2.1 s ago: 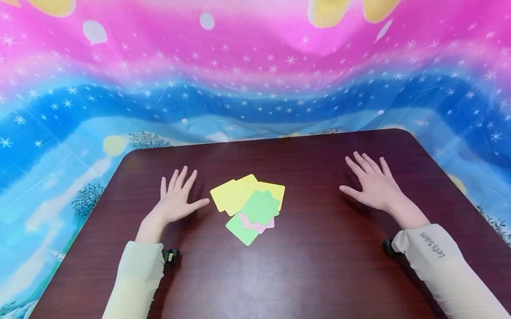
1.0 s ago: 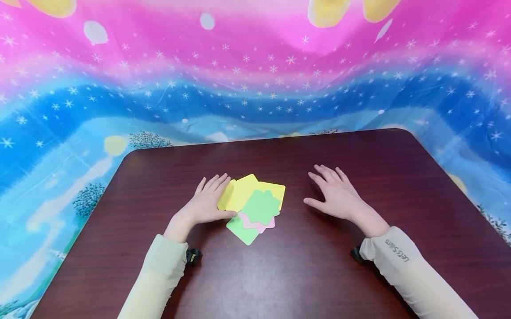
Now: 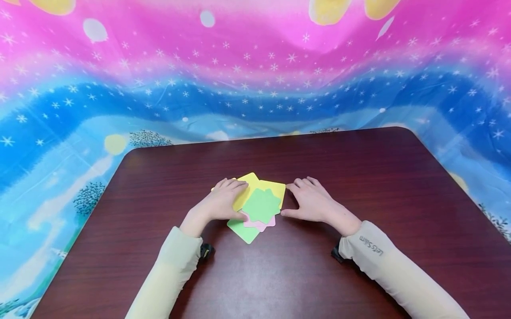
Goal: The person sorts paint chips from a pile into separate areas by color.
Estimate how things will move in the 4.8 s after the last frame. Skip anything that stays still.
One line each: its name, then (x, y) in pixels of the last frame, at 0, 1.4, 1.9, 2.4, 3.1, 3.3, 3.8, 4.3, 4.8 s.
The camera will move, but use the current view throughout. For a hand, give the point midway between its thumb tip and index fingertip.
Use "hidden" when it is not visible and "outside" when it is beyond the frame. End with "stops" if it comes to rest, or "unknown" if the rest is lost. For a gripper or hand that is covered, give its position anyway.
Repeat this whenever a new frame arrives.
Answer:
green paint chip: (260, 206) (263, 205) (262, 204) (263, 203) (276, 199) (280, 197) (289, 191) (294, 186) (299, 182)
left hand: (250, 202) (261, 204) (261, 205) (261, 205) (268, 199) (272, 198) (282, 192) (286, 188) (291, 184)
right hand: (286, 201) (275, 211) (275, 212) (277, 211) (289, 203) (294, 200) (303, 192) (306, 187) (311, 182)

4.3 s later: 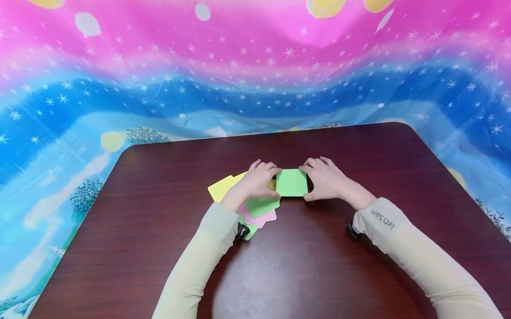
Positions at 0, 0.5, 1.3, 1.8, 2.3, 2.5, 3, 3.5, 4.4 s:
green paint chip: (291, 183) (297, 179) (298, 175) (298, 172) stops
left hand: (284, 184) (289, 180) (291, 177) (292, 174) (293, 174) (294, 175) (293, 176) (287, 173) (259, 176)
right hand: (305, 183) (309, 179) (310, 175) (310, 174) (311, 174) (312, 176) (312, 175) (308, 174) (280, 180)

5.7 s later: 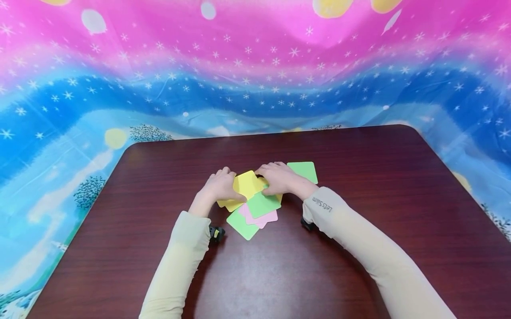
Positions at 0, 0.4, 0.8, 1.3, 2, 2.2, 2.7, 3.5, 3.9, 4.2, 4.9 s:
yellow paint chip: (248, 185) (249, 185) (249, 185) (249, 185) (256, 183) (259, 183) (266, 183) (278, 186) (287, 191) (293, 193) (305, 200)
left hand: (243, 188) (244, 189) (245, 189) (246, 191) (252, 187) (255, 187) (262, 185) (273, 189) (281, 193) (287, 195) (297, 202)
right hand: (260, 183) (260, 183) (259, 183) (258, 184) (265, 183) (268, 183) (275, 182) (292, 186) (300, 191) (306, 194) (318, 202)

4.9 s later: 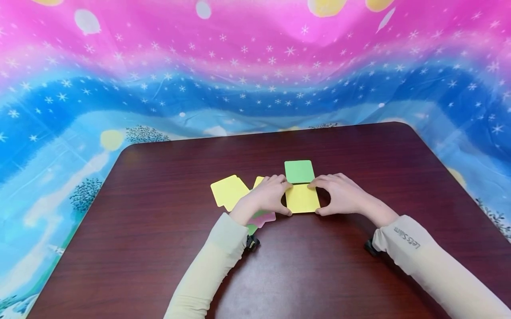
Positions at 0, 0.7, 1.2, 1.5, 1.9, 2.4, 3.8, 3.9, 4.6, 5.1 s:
green paint chip: (260, 214) (260, 214) (260, 214) (260, 214) (260, 214) (260, 214) (264, 200) (264, 199) (268, 197) (273, 193)
left hand: (295, 201) (298, 204) (298, 204) (298, 204) (290, 199) (269, 197) (257, 204) (258, 204) (263, 202) (268, 196)
right hand: (316, 200) (318, 204) (318, 203) (319, 202) (315, 197) (298, 195) (272, 197) (273, 198) (277, 194) (283, 191)

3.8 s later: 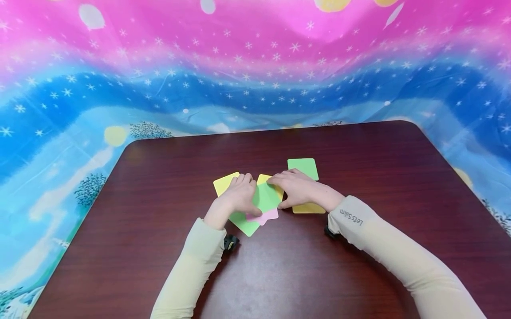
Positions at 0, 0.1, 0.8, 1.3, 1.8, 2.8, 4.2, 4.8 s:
green paint chip: (267, 198) (267, 197) (270, 195) (275, 191) (279, 185) (292, 173) (303, 167) (304, 168)
left hand: (260, 202) (260, 202) (266, 200) (271, 194) (276, 188) (287, 175) (299, 172) (299, 173)
right hand: (275, 195) (275, 196) (280, 192) (285, 189) (289, 185) (305, 176) (316, 172) (316, 173)

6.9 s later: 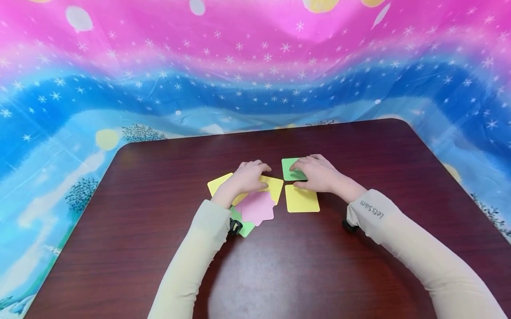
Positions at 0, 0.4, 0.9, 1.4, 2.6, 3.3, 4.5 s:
pink paint chip: (256, 206) (256, 206) (256, 206) (260, 206) (270, 200) (279, 202) (299, 219)
left hand: (271, 178) (264, 185) (255, 191) (258, 203) (265, 204) (271, 205) (289, 220)
right hand: (295, 179) (285, 188) (276, 196) (270, 208) (282, 200) (293, 202) (313, 221)

